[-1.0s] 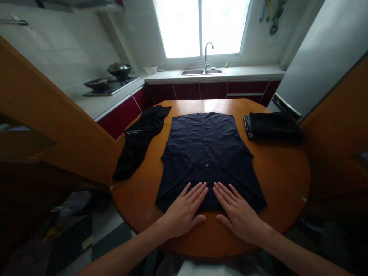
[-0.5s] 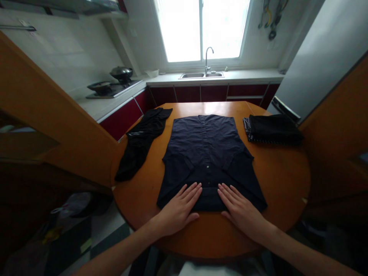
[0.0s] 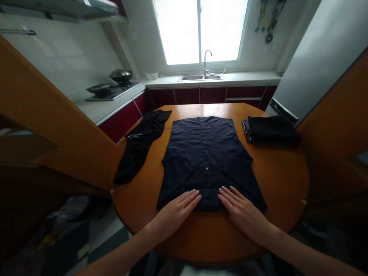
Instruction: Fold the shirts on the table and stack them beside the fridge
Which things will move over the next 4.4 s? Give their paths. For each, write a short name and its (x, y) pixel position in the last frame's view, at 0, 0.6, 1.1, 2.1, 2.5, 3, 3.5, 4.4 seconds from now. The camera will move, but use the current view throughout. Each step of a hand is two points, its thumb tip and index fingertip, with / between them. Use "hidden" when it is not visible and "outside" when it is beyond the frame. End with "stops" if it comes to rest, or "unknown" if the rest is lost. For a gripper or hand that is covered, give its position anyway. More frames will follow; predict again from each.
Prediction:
navy button-up shirt: (207, 159) (205, 151) (204, 150) (204, 147) (204, 145) stops
left hand: (186, 207)/(203, 198) (188, 184)/(195, 183) (183, 158)/(183, 162) (174, 156)/(173, 159) (175, 146)/(174, 148) (177, 143)/(176, 144) (164, 168)/(163, 169) (163, 169)/(161, 169)
right hand: (231, 206)/(217, 196) (232, 183)/(225, 185) (223, 159)/(220, 159) (233, 157)/(232, 160) (231, 144)/(231, 147) (227, 140)/(227, 142) (245, 162)/(247, 163) (249, 164)/(249, 163)

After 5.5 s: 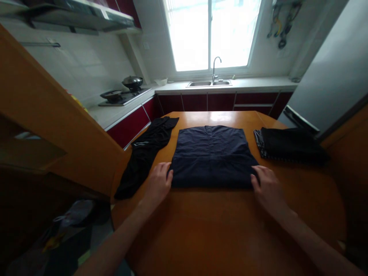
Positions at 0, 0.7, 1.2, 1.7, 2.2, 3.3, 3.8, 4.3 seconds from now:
navy button-up shirt: (212, 157) (212, 157) (213, 156) (212, 156) (212, 152) (213, 153) (215, 170) (220, 170)
left hand: (174, 170)/(176, 165) (186, 157)/(187, 157) (192, 157)/(194, 152) (185, 156)/(185, 156) (185, 147)/(184, 147) (169, 176)/(176, 173) (159, 187)/(168, 185) (211, 159)/(214, 156)
right hand: (251, 176)/(249, 168) (236, 155)/(235, 153) (237, 154)/(236, 151) (236, 153)/(235, 154) (233, 141)/(233, 142) (262, 174)/(248, 166) (267, 200)/(257, 189) (247, 162)/(245, 161)

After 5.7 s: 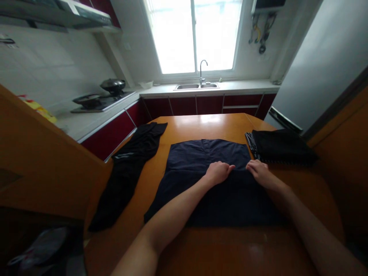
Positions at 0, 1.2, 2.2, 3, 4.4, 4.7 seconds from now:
navy button-up shirt: (212, 184) (212, 181) (212, 181) (211, 181) (214, 201) (215, 201)
left hand: (235, 167)/(228, 173) (200, 184)/(202, 171) (199, 203)/(200, 184) (181, 147)/(177, 144) (154, 203)/(164, 201) (162, 214)/(177, 201)
right hand: (246, 168)/(245, 172) (225, 182)/(224, 167) (222, 204)/(220, 183) (234, 148)/(233, 142) (268, 202)/(260, 202) (262, 211)/(251, 205)

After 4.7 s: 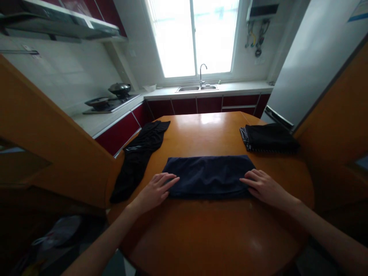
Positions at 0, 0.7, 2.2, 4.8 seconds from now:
navy button-up shirt: (209, 177) (210, 176) (210, 176) (181, 178)
left hand: (166, 189)/(179, 179) (203, 168)/(208, 163) (210, 179)/(216, 168) (199, 192)/(205, 187)
right hand: (248, 187)/(240, 183) (209, 166)/(205, 160) (218, 176)/(212, 164) (176, 149)/(178, 147)

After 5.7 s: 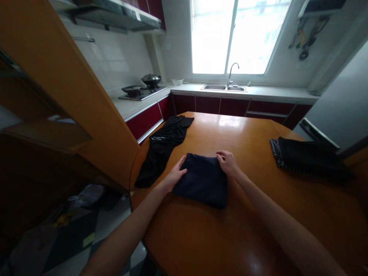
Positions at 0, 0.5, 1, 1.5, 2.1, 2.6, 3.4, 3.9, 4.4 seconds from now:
navy button-up shirt: (202, 179) (201, 179) (203, 181) (202, 178) (197, 175) (213, 167) (225, 194) (227, 195) (236, 189)
left hand: (188, 169)/(185, 156) (190, 155)/(191, 150) (204, 166)/(203, 156) (199, 164)/(201, 156) (217, 188)/(221, 174) (208, 197)/(223, 194) (204, 187)/(201, 175) (213, 192)/(208, 175) (224, 181)/(219, 170)
right hand: (216, 155)/(214, 154) (217, 159)/(216, 158) (223, 158)/(220, 160) (209, 176)/(213, 163) (222, 157)/(219, 155) (239, 168)/(238, 165) (251, 184)/(251, 178) (245, 186)/(246, 185) (260, 182)/(256, 173)

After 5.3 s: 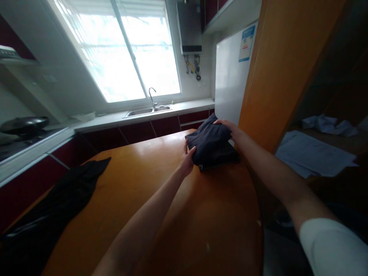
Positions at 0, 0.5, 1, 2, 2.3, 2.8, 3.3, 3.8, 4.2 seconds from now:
navy button-up shirt: (210, 142) (218, 147) stops
left hand: (197, 147)/(187, 140) (207, 148)/(202, 142) (209, 149)/(205, 143) (164, 185)/(164, 178) (153, 200)/(153, 190) (156, 201)/(157, 189) (156, 202)/(158, 191) (78, 208)/(75, 200) (62, 221)/(62, 217)
right hand: (213, 123)/(214, 126) (224, 136)/(222, 137) unknown

